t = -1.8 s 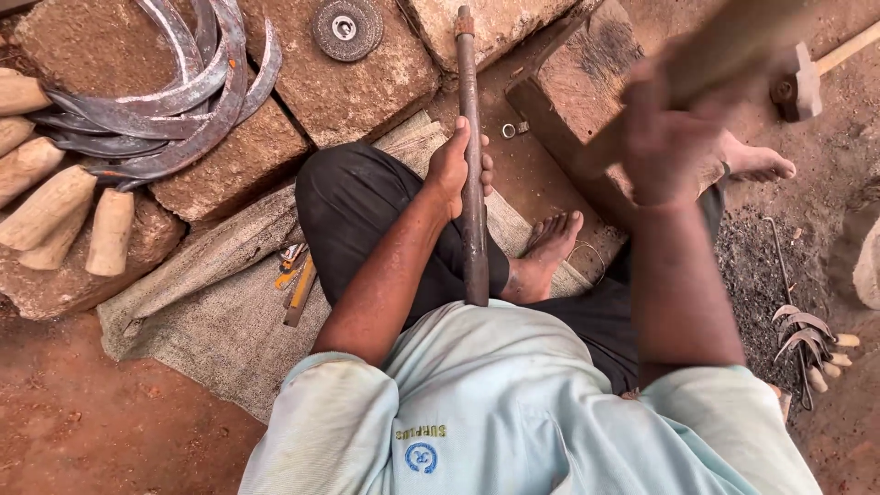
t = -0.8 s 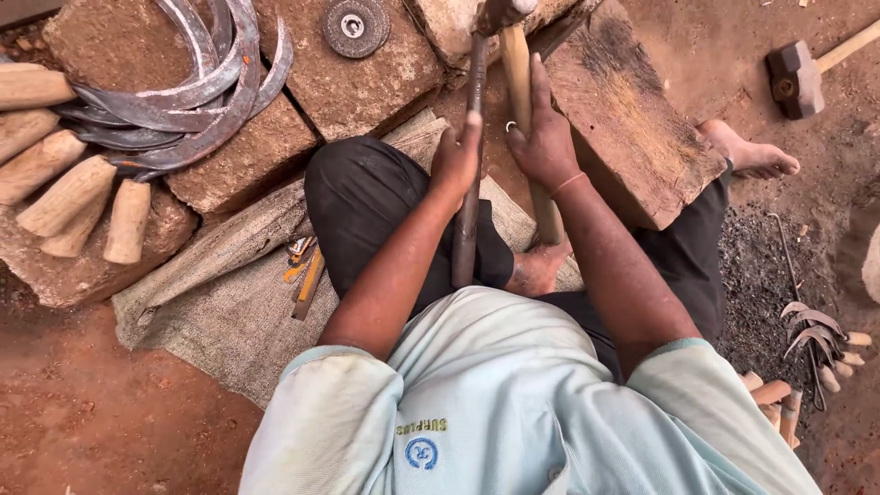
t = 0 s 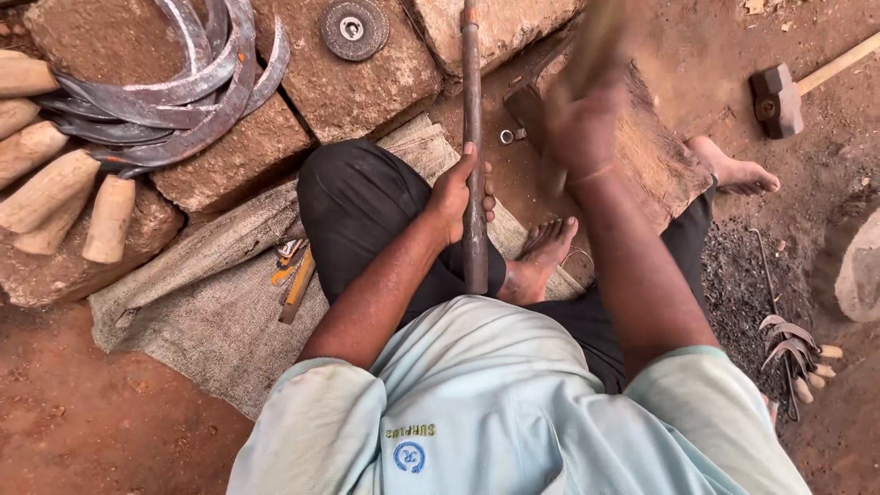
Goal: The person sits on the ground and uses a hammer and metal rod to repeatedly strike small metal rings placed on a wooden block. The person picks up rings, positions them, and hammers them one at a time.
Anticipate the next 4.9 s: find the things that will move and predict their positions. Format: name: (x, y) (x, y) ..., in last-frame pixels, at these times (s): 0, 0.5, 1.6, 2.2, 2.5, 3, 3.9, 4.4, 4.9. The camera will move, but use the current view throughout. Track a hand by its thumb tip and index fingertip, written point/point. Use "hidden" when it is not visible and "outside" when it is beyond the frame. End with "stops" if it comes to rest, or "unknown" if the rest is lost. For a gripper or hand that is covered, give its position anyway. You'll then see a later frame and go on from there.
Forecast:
small wooden-handled hammer: (580, 76) (571, 70) (537, 103) (564, 90) (588, 65) (583, 75) (624, 71) (599, 71) (586, 80)
left hand: (468, 145)/(488, 169) (475, 146)/(486, 168) (463, 144)/(487, 160) (456, 138)/(483, 155) (462, 140)/(486, 155) (455, 137)/(495, 152) (450, 138)/(489, 145) (455, 135)/(488, 147) (456, 138)/(489, 152)
right hand: (565, 83)/(624, 35) (563, 66)/(617, 17) (523, 118)/(536, 24) (546, 96)/outside (566, 70)/(639, 9) (549, 84)/(617, 29) (590, 72)/(666, 6) (570, 77)/outside (556, 91)/(612, 12)

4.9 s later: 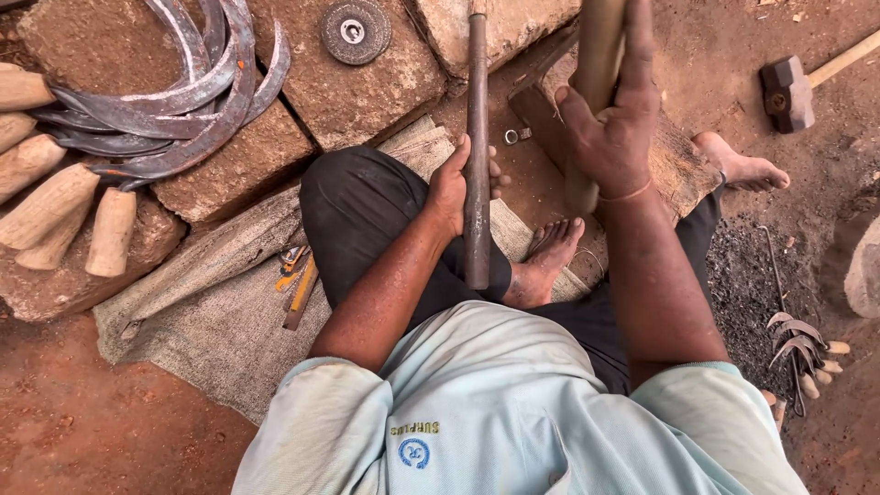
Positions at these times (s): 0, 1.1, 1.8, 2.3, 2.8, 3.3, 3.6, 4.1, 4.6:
metal rod: (477, 148) (474, 147) (481, 149) (532, 200) (535, 201) (539, 204) (559, 197) (569, 191) (560, 219)
small wooden-handled hammer: (594, 80) (556, 98) (592, 127) (676, 253) (674, 191) (672, 228) (677, 235) (685, 247) (685, 247)
small metal ring: (477, 7) (467, 7) (480, 13) (605, 114) (606, 118) (617, 119) (649, 107) (683, 89) (649, 123)
left hand: (459, 136)/(492, 151) (462, 133)/(501, 152) (468, 142)/(503, 147) (539, 191)/(536, 211) (539, 202)/(530, 217) (545, 204)/(536, 218) (557, 207)/(550, 216) (560, 211)/(553, 216) (559, 228)/(557, 230)
right hand: (563, 90)/(624, 11) (546, 112)/(575, 19) (546, 135)/(577, 48) (629, 270)/(652, 218) (616, 208)/(637, 169) (630, 209)/(666, 189) (661, 102)/(648, 101) (683, 97)/(693, 79) (652, 123)/(646, 120)

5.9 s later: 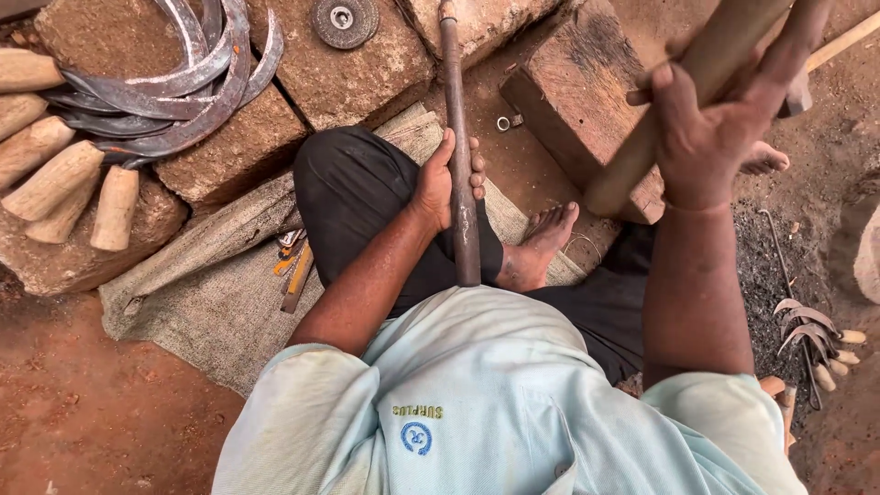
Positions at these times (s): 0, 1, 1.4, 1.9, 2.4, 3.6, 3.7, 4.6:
small wooden-handled hammer: (687, 85) (553, 69) (523, 90) (538, 81) (540, 80) (564, 64) (532, 76) (523, 81)
left hand: (444, 129)/(474, 144) (445, 132)/(477, 147) (437, 129)/(471, 138) (443, 128)/(474, 139) (443, 128)/(474, 139) (456, 130)/(466, 138) (454, 128)/(469, 138) (439, 125)/(472, 125)
right hand: (664, 69)/(791, 3) (538, 96)/(594, 6) (514, 124)/(538, 27) (523, 104)/(556, 1) (525, 98)/outside (551, 75)/(614, 0) (533, 106)/(537, 23) (513, 107)/(530, 28)

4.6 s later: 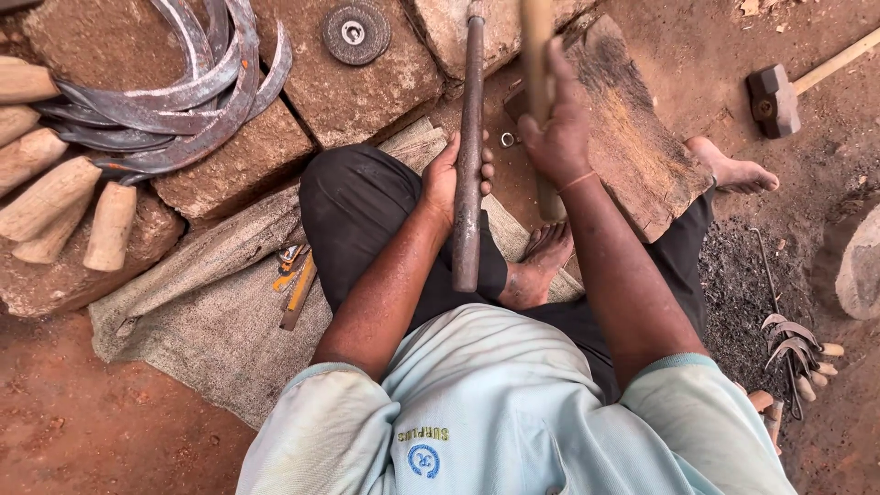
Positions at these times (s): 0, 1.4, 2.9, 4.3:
metal rod: (470, 151) (609, 166) (588, 160) (576, 134)
small wooden-handled hammer: (540, 94) (649, 252) stops
small metal ring: (476, 10) (640, 154) (613, 108) (615, 64)
left hand: (451, 132)/(484, 133) (626, 183)/(630, 164) (620, 160)/(620, 149) (611, 132)/(611, 119)
right hand: (526, 118)/(551, 42) (628, 168)/(657, 136) (793, 231)/(773, 202) (666, 250)/(651, 216)

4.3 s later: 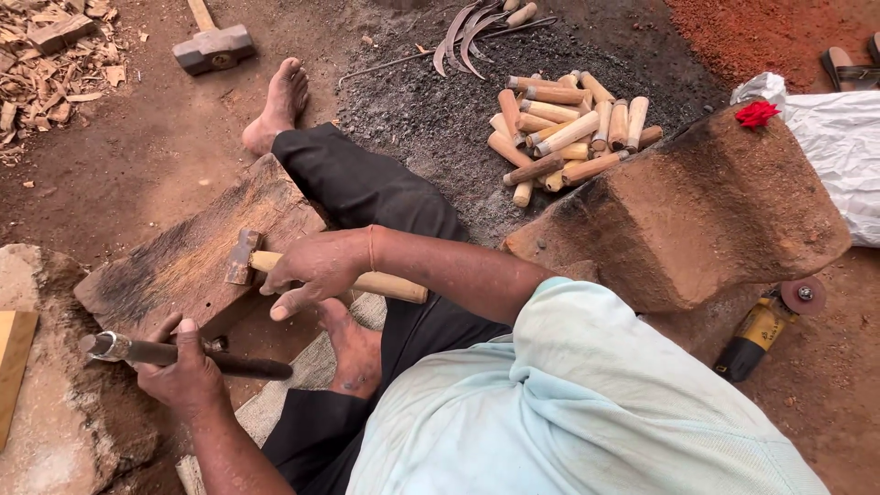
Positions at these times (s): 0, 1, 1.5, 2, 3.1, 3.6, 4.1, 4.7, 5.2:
metal rod: (190, 359) (172, 355) (185, 350) (169, 354) (200, 335) (199, 337) (195, 333) (189, 333) (208, 322)
small wooden-handled hammer: (327, 275) (327, 275) (327, 275) (337, 257) (324, 255) stops
small metal ring: (109, 346) (81, 352) (102, 343) (79, 352) (131, 324) (132, 320) (132, 315) (125, 317) (142, 297)
left hand: (190, 322)/(180, 318) (170, 323)/(156, 318) (183, 317)/(171, 312) (171, 320)/(155, 316) (200, 299)/(190, 299) (203, 301)/(192, 297) (200, 299)/(188, 296) (195, 299)/(181, 295) (204, 283)/(195, 282)
right hand: (279, 321)/(269, 294) outside (346, 204)/(346, 194) (350, 277)/(342, 247) (272, 92)/(274, 50) (411, 24)/outside (518, 15)/(424, 38) (376, 133)/(302, 166) (322, 175)/(283, 192)

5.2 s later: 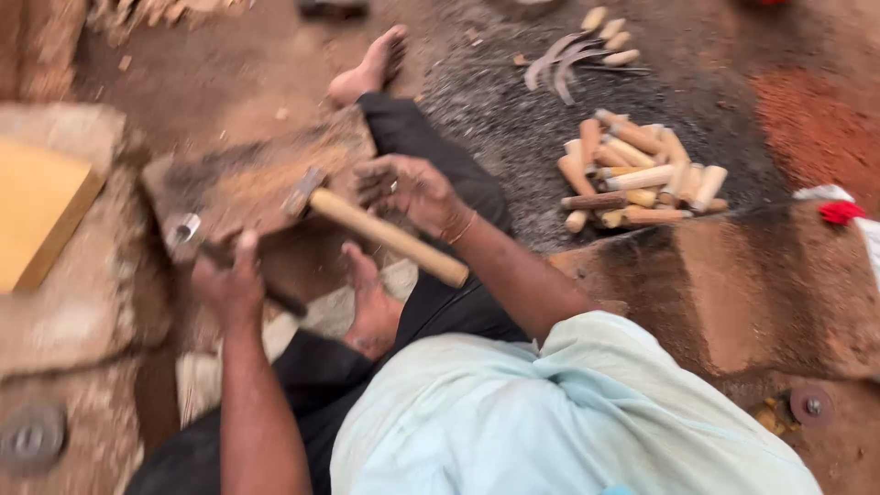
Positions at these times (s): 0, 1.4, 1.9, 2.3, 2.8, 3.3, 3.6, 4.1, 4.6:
metal rod: (241, 272) (255, 322) (242, 344) (236, 345) (241, 335) (232, 346) stops
small wooden-handled hammer: (380, 234) (391, 222) (183, 259) (183, 285) (185, 289) (181, 285) (169, 299) (171, 303) (173, 308)
small metal ring: (187, 228) hidden (106, 325) (98, 325) (99, 317) (87, 327) stops
left hand: (250, 233)/(239, 229) (233, 317)/(269, 308) (210, 357)/(248, 330) (209, 357)/(246, 329) (221, 338)/(248, 327) (211, 347)/(238, 328) (205, 359)/(241, 327) (203, 358)/(229, 329) (204, 354)/(228, 326)
right hand: (411, 165)/(361, 170) (382, 241)/(371, 222) (171, 253)/(119, 173) (189, 293)/(105, 253) (206, 295)/(107, 263) (191, 293)/(99, 254) (191, 295)/(86, 286) (197, 293)/(94, 274) (193, 295)/(85, 275)

